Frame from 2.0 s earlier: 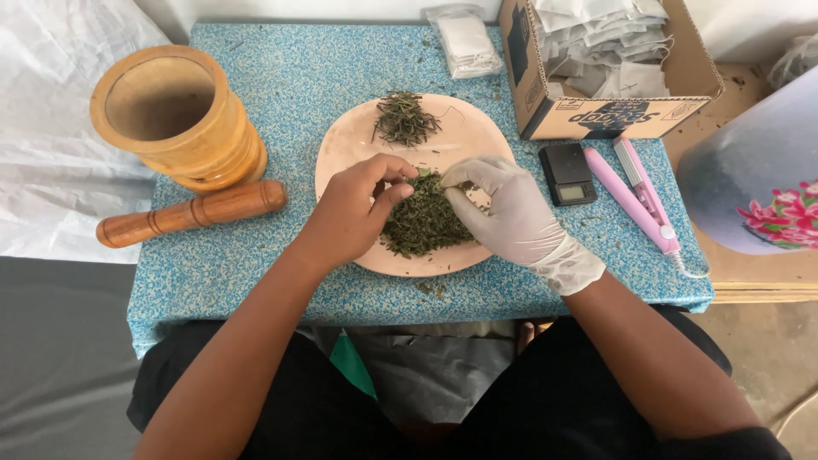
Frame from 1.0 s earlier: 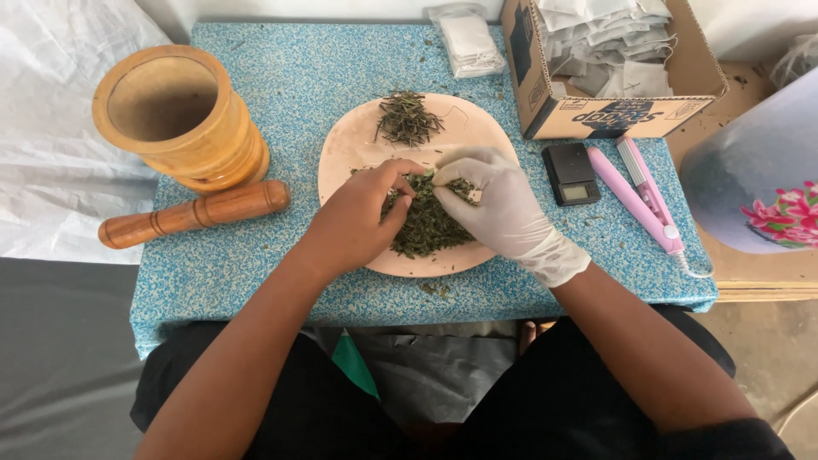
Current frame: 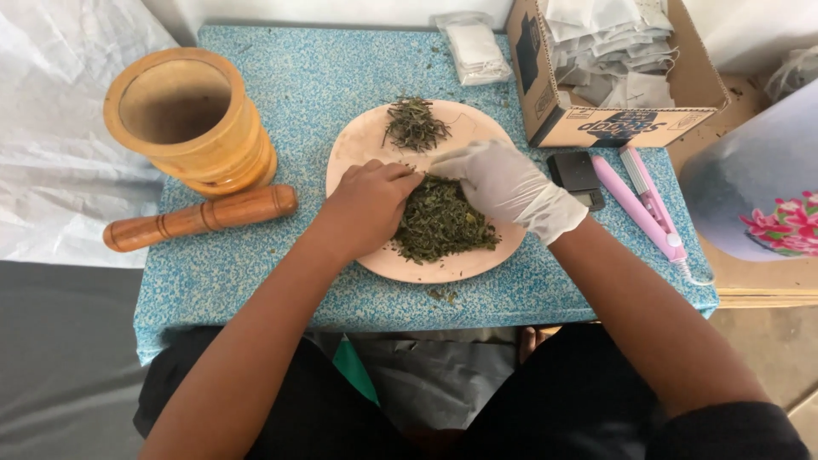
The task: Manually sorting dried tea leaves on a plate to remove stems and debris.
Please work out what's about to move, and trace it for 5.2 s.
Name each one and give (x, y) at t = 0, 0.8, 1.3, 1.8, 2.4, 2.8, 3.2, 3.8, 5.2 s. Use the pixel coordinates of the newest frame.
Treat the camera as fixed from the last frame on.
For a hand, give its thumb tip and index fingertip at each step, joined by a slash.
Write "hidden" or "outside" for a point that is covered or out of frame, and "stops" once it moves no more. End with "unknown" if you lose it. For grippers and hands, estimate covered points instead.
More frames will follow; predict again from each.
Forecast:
left hand: (401, 194)/(420, 177) (384, 222)/(406, 190) (428, 260)/(421, 190) (418, 221)/(428, 182) (432, 234)/(423, 170) (420, 238)/(419, 199) (415, 214)/(410, 199) (413, 253)/(413, 213) (421, 227)/(415, 213)
right hand: (466, 173)/(431, 171) (473, 222)/(441, 188) (475, 233)/(441, 192) (459, 214)/(439, 192) (464, 210)/(447, 180) (451, 231)/(433, 198) (453, 220)/(437, 198) (456, 242)/(432, 209) (453, 225)/(438, 195)

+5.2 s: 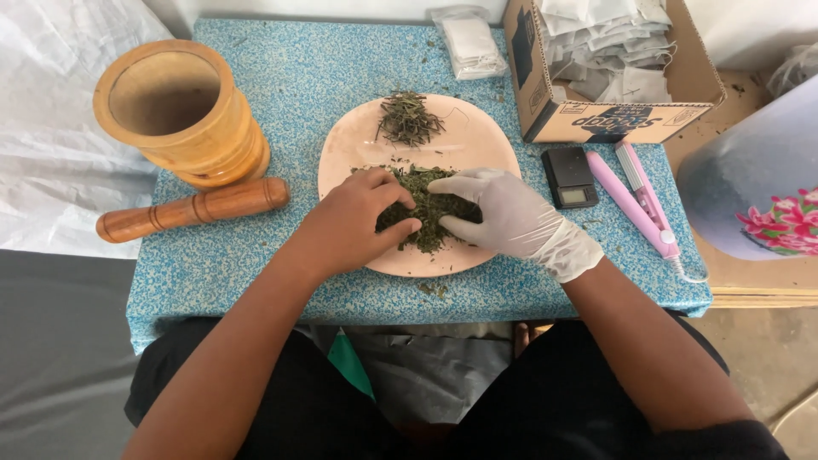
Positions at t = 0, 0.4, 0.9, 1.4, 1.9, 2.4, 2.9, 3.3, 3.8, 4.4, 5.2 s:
left hand: (414, 223)/(409, 209) (413, 198)/(416, 192) (410, 191)/(414, 190) (420, 195)/(424, 193) (391, 197)/(400, 179) (391, 213)/(397, 180) (393, 227)/(398, 202) (420, 206)/(422, 186) (414, 192)/(414, 194) (418, 190)/(418, 190) (408, 201)/(420, 164)
right hand: (448, 221)/(432, 192) (450, 213)/(434, 187) (443, 219)/(431, 191) (435, 194)/(436, 187) (427, 113)/(426, 115) (478, 166)/(460, 163) (469, 184)/(467, 180) (448, 193)/(446, 181) (447, 209)/(447, 190) (430, 184)/(429, 162) (425, 159)/(404, 155)

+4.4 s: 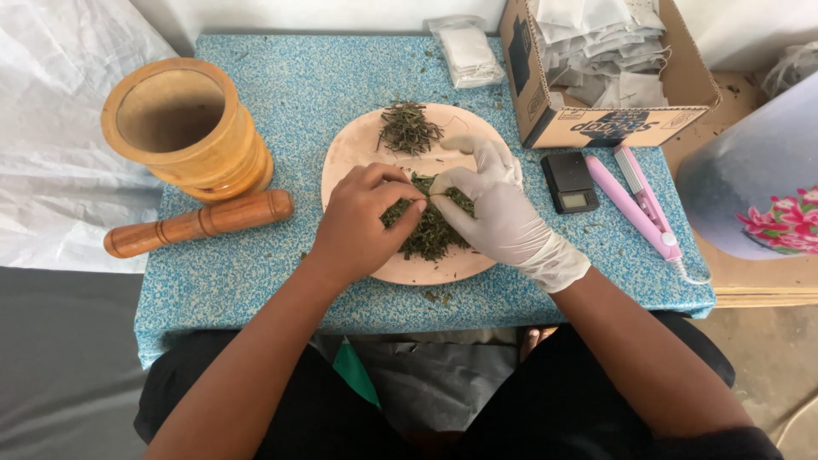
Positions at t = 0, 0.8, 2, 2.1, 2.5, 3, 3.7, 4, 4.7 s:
left hand: (419, 200)/(419, 200) (409, 211)/(421, 175) (396, 231)/(396, 209) (400, 229)/(400, 205) (399, 224)/(400, 202) (379, 228)/(403, 191) (400, 229)/(391, 190) (418, 241)/(404, 195) (376, 223)/(392, 206)
right hand: (430, 195)/(429, 173) (425, 171)/(405, 167) (465, 229)/(442, 206) (465, 224)/(444, 198) (460, 215)/(447, 193) (465, 218)/(449, 197) (443, 238)/(432, 182) (425, 265)/(415, 186) (467, 223)/(448, 198)

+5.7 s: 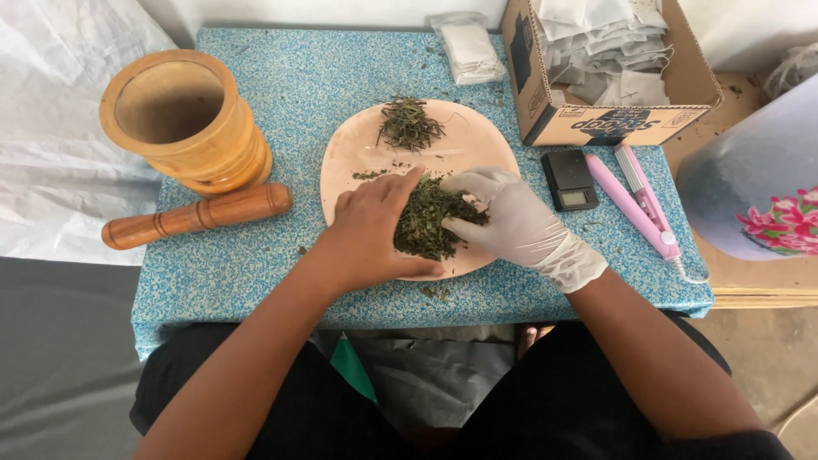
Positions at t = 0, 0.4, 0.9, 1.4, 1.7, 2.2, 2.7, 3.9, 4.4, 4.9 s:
left hand: (448, 271)/(423, 169) (436, 225)/(426, 179) (410, 198)/(416, 197) (419, 199)/(427, 195) (418, 196)/(422, 197) (401, 183)/(407, 180) (418, 191)/(423, 192) (420, 194)/(422, 195) (418, 194)/(422, 194) (405, 199)/(406, 190)
right hand: (448, 225)/(446, 187) (446, 204)/(450, 194) (456, 202)/(446, 199) (442, 200)/(436, 189) (444, 199)/(438, 189) (447, 205)/(444, 197) (436, 201)/(435, 193) (439, 201)/(436, 190) (438, 194)/(435, 189) (417, 115)/(412, 115)

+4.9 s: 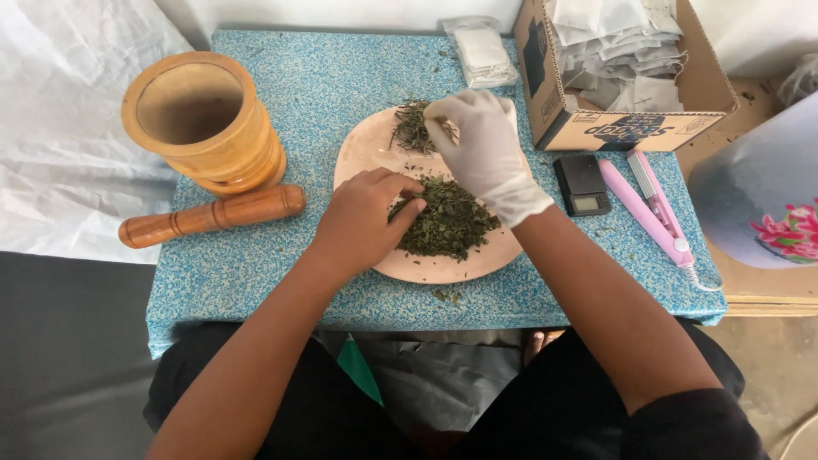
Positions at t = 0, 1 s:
left hand: (417, 202)/(418, 194) (382, 209)/(409, 180)
right hand: (430, 119)/(425, 120) (501, 201)/(465, 183)

